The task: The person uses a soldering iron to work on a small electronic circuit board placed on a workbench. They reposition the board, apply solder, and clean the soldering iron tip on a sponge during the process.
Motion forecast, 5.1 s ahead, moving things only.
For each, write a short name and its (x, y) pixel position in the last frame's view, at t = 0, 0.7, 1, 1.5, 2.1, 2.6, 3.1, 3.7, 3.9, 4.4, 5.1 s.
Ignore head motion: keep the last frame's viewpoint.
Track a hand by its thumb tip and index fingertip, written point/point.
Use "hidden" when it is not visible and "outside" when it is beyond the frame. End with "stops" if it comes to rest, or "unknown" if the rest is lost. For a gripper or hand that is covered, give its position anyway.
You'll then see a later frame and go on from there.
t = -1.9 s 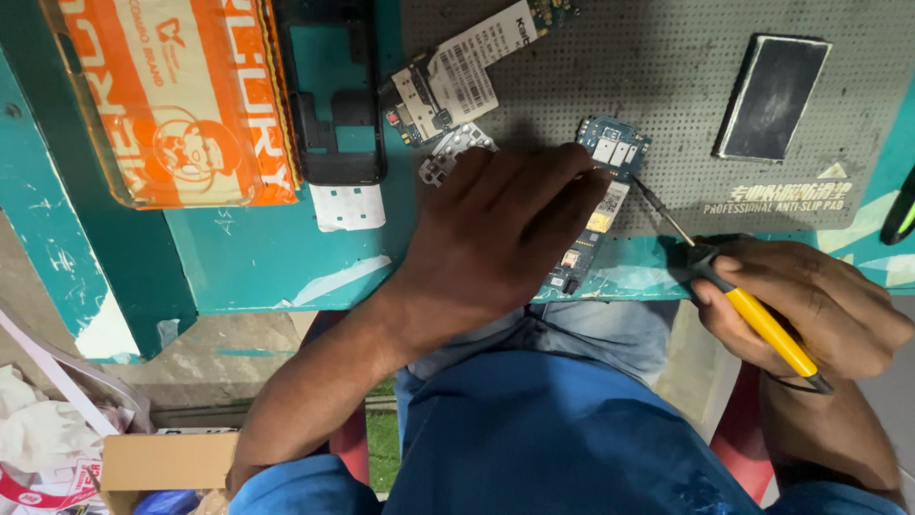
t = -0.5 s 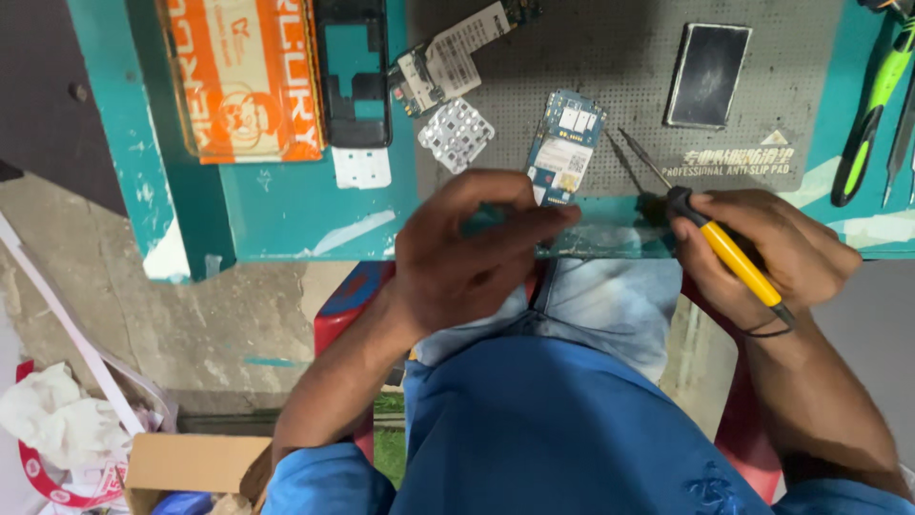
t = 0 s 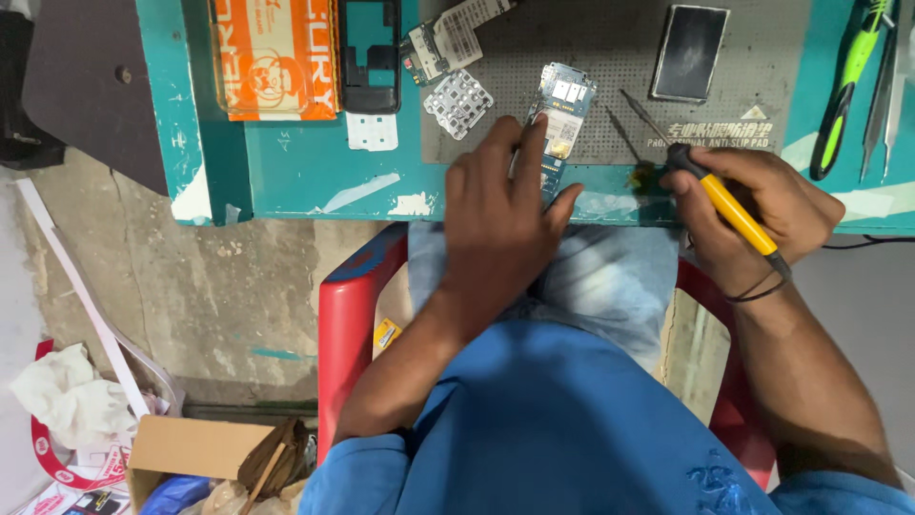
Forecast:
yellow-handled soldering iron: (702, 177) (734, 177) (727, 183) (791, 168) (775, 174) (710, 205) (727, 213) (729, 218) (729, 214) (689, 215) (685, 209)
blue phone circuit board: (558, 133) (565, 119) (562, 108) (568, 90) (581, 90) (592, 75) stops
left hand: (573, 192)/(536, 123) (520, 123)/(606, 28) (520, 102)/(639, 37) (599, 181)/(543, 28) (554, 173)/(594, 30) (515, 157)/(533, 146) (512, 155)/(532, 117) (510, 141)/(513, 124) (506, 146)/(514, 129) (518, 126)/(522, 109) (513, 135)/(520, 111)
right hand: (678, 168)/(704, 150) (718, 174)/(740, 156) (715, 182)/(736, 162) (793, 182)/(805, 162) (777, 185)/(785, 166) (691, 204)/(718, 189) (707, 224)/(728, 198) (711, 225)/(734, 197) (711, 219)/(733, 195) (665, 210)/(696, 192) (661, 211)/(697, 193)

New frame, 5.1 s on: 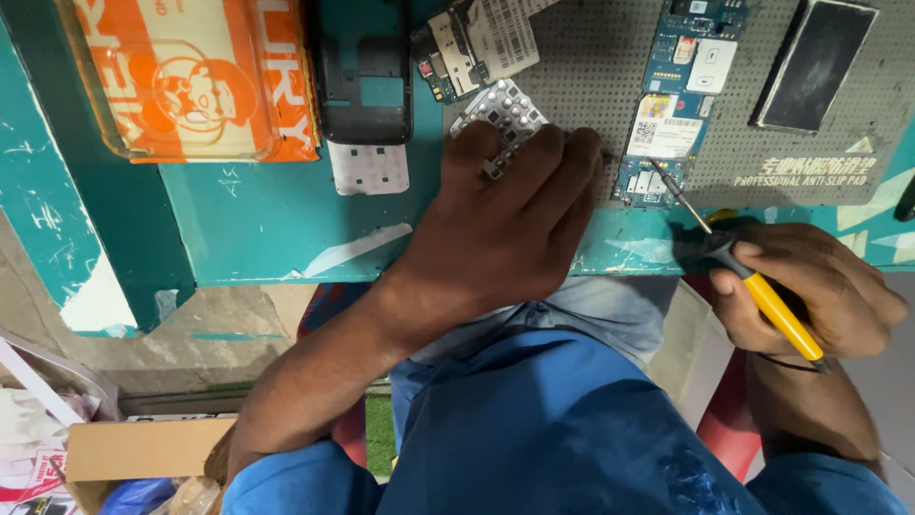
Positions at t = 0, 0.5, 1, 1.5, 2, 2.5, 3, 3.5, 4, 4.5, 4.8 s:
yellow-handled soldering iron: (739, 267) (738, 269) (743, 274) (743, 278) (737, 274) (764, 258) (759, 279) (780, 269) (766, 264) (754, 269) (748, 272)
left hand: (553, 194)/(566, 163) (562, 189)/(572, 153) (570, 195)/(584, 162) (573, 203)/(602, 164) (575, 205)/(589, 173) (579, 182)/(593, 169) (571, 166)/(601, 158) (572, 164)/(628, 159) (594, 166)/(614, 159) (589, 177)/(613, 172) (591, 178)/(608, 175)
right hand: (709, 267)/(754, 247) (703, 268)/(749, 249) (713, 270)/(757, 251) (709, 269)/(752, 251) (702, 268)/(743, 247) (736, 256)/(767, 238) (736, 268)/(770, 242) (751, 249)/(782, 232) (734, 243)/(766, 224) (726, 254)/(757, 232) (722, 254)/(749, 234)

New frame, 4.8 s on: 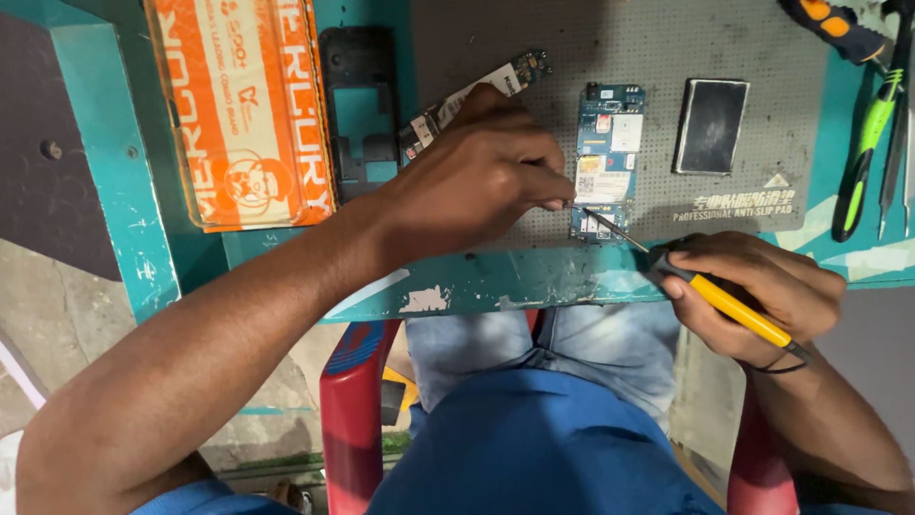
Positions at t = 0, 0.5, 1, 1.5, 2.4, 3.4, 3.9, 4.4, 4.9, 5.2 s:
left hand: (547, 209)/(561, 206) (542, 200)/(552, 214) (551, 205)/(556, 214) (550, 208)/(551, 214) stops

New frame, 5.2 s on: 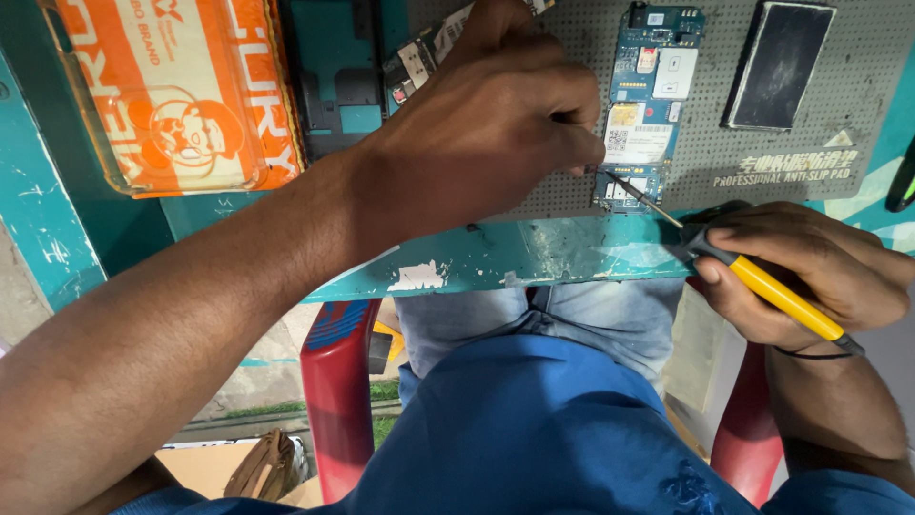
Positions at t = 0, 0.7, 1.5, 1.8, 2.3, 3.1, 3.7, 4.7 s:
yellow-handled soldering iron: (731, 260) (732, 262) (733, 262) (736, 262) (738, 260) (804, 256) (764, 253) (757, 250)
right hand: (694, 246)/(724, 227) (697, 250)/(727, 232) (698, 247)/(728, 233) (702, 253)/(731, 234) (705, 251)/(732, 234) (757, 262)/(802, 225) (708, 245)/(746, 223) (705, 243)/(747, 215)

